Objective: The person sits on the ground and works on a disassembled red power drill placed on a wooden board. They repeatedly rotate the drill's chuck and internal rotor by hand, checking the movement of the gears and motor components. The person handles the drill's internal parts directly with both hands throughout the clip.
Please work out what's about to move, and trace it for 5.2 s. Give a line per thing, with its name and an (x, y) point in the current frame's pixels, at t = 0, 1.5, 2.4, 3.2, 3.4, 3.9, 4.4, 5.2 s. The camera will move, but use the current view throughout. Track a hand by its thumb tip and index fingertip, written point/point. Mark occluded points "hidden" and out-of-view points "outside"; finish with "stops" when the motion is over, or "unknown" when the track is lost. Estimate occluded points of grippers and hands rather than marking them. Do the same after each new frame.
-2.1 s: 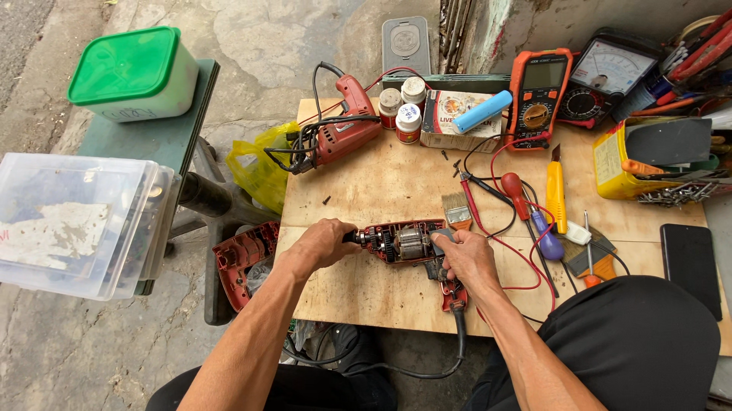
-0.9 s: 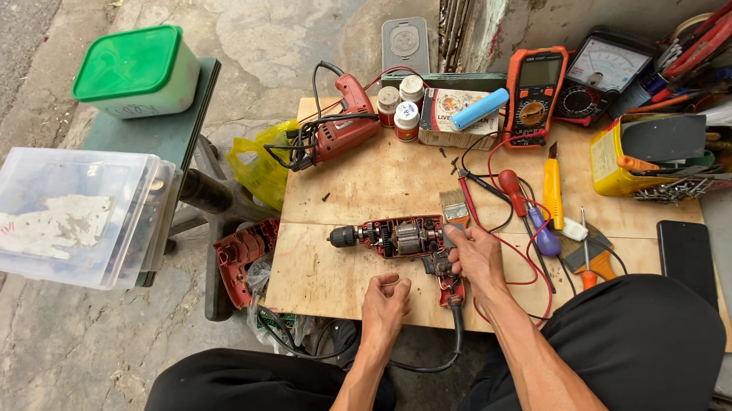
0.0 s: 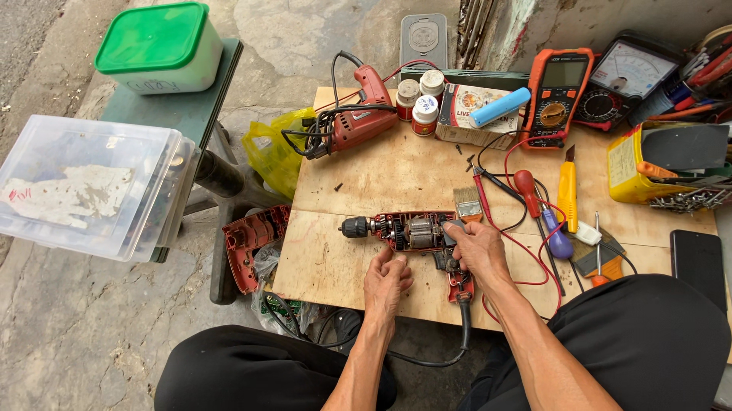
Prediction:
small gray piece of sandpaper: (452, 232) (455, 245) (473, 243) (452, 243) (450, 247) (454, 236) stops
left hand: (404, 257)/(391, 252) (447, 254)/(442, 244) (414, 251)/(430, 257) (449, 254)/(449, 259) (445, 259)/(447, 262) (402, 261)/(394, 260) (393, 225)/(392, 244) (401, 220)/(391, 245)
right hand: (445, 227)/(451, 241) (468, 258)/(465, 237) (474, 245)/(471, 240) (452, 240)/(452, 241) (447, 242)/(448, 244) (449, 225)/(451, 231) (450, 230)/(453, 234) (443, 232)/(450, 239)

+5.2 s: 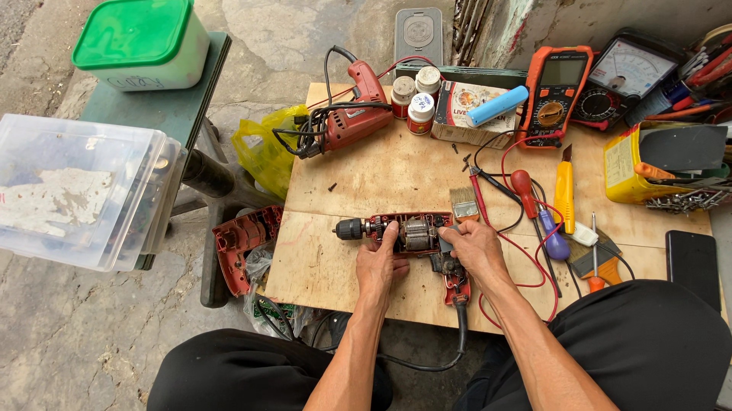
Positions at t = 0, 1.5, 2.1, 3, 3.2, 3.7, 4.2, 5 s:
left hand: (397, 221)/(387, 247) (391, 225)/(376, 244) (392, 229)/(380, 247) (394, 221)/(384, 244) (401, 239)/(383, 248) (393, 221)/(383, 244) (396, 224)/(380, 246) (394, 228)/(378, 245)

